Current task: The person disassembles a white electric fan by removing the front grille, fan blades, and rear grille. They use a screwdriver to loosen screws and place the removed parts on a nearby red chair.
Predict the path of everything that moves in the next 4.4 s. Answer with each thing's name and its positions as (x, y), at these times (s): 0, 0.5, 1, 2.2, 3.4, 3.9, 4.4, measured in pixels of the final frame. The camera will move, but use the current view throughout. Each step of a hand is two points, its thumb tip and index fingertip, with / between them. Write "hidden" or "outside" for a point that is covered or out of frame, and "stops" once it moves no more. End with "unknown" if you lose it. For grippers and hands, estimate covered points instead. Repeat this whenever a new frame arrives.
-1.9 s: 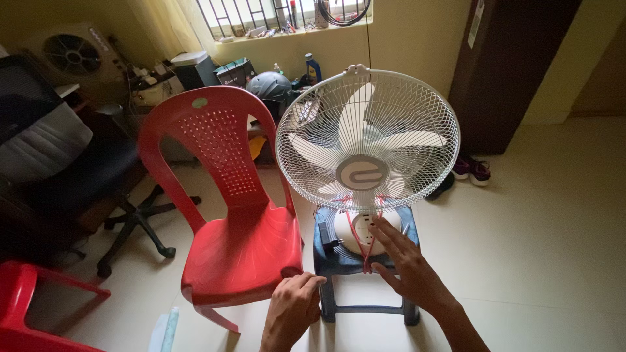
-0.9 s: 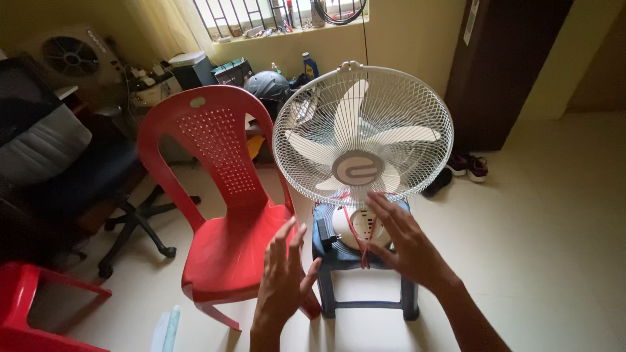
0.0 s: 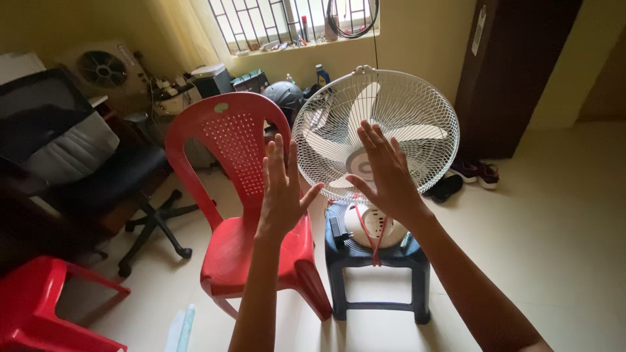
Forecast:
screwdriver with clear blue handle: (405, 241) (405, 241) (405, 241) (408, 249) (404, 68) (400, 70) (393, 66)
left hand: (325, 185)/(290, 141) (354, 200)/(315, 149) (365, 201)/(329, 152) (336, 224)/(326, 192) (365, 101)/(330, 81) (380, 112)/(343, 77) (380, 112)/(342, 76)
right hand: (346, 178)/(362, 129) (363, 186)/(376, 139) (367, 191)/(373, 142) (402, 252)/(408, 253) (408, 71)/(408, 74) (407, 68)/(404, 68) (403, 66)/(398, 65)

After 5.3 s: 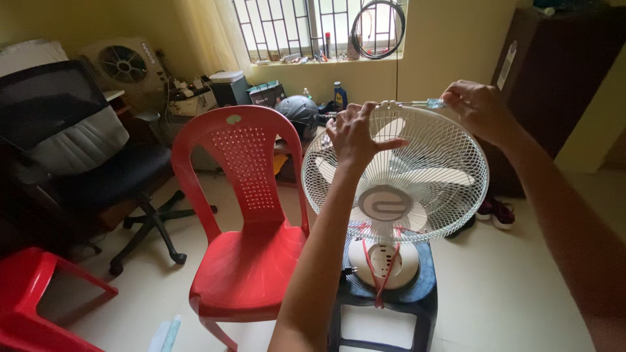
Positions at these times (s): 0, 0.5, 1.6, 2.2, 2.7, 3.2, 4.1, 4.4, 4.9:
left hand: (409, 147)/(374, 105) (411, 146)/(375, 100) (396, 155)/(364, 104) (392, 162)/(364, 106) stops
right hand: (447, 98)/(445, 103) (459, 87)/(455, 112) (441, 98)/(437, 116) (435, 96)/(432, 95) (439, 94)/(437, 113) (446, 90)/(440, 107) (446, 93)/(443, 110) (449, 94)/(445, 105) (453, 88)/(448, 106)

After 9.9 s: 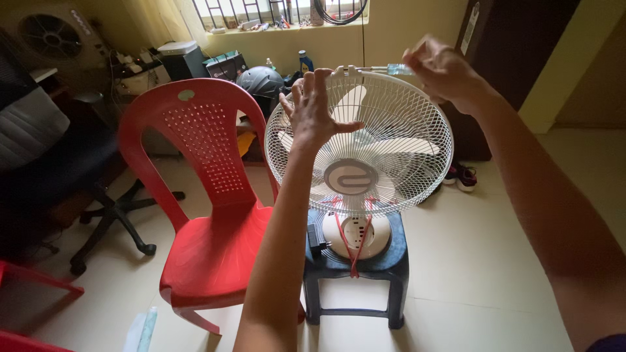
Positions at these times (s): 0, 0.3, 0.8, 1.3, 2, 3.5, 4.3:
screwdriver with clear blue handle: (393, 68) (396, 62) (396, 62) (395, 65) (395, 69) (394, 253) (397, 256)
left hand: (364, 132)/(329, 72) (363, 132)/(329, 72) (363, 132)/(329, 73) (364, 132)/(330, 72) (363, 132)/(328, 72) (363, 131)/(327, 73) (361, 121)/(315, 80)
right hand: (414, 54)/(412, 65) (410, 63)/(412, 58) (412, 59)/(413, 63) (417, 59)/(412, 63) (418, 55)/(410, 70) (386, 241)/(403, 234) (403, 215)/(373, 214)

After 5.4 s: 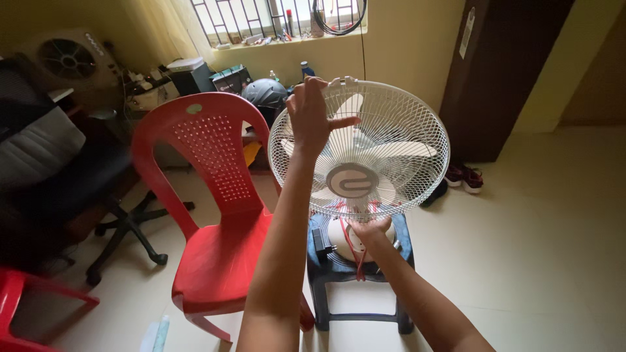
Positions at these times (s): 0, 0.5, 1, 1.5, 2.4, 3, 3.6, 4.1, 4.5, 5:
white front fan grille: (356, 164) (357, 168) (359, 167) (359, 168) (283, 241) (242, 295) (242, 264) (242, 253) stops
left hand: (361, 123)/(324, 86) (366, 130)/(325, 89) (367, 128)/(335, 84) (369, 129)/(332, 84) (189, 199)/(196, 205) (174, 332)/(164, 323) (221, 308)/(191, 309) (228, 297)/(209, 303) (245, 265)/(222, 268) (280, 180)/(263, 162)
right hand: (394, 212)/(364, 202) (392, 210)/(363, 202) (392, 210)/(363, 204) (391, 209)/(364, 206) (359, 226)/(324, 241) (295, 262)/(298, 264) (281, 281)/(278, 264) (313, 261)/(302, 258) (373, 237)/(364, 227) (404, 191)/(439, 164)

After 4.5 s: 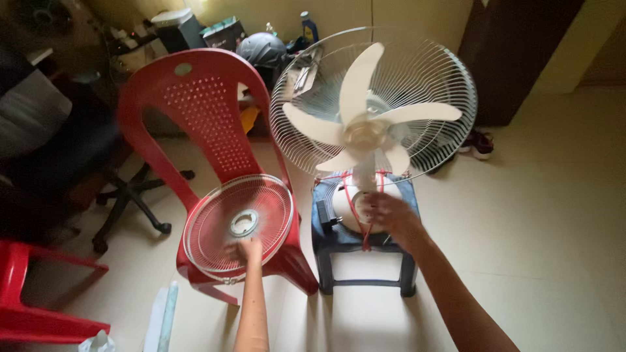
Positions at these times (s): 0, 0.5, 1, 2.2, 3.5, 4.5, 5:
left hand: (248, 232)/(225, 236) (281, 147)/(262, 126) (336, 108)/(317, 103) (365, 94)/(341, 81) (362, 94)/(340, 79) (362, 95)/(340, 85) (361, 96)/(339, 86)
right hand: (380, 206)/(370, 196) (416, 158)/(455, 127) (361, 148)/(372, 136) (360, 144)/(367, 139) (360, 149)/(372, 139) stops

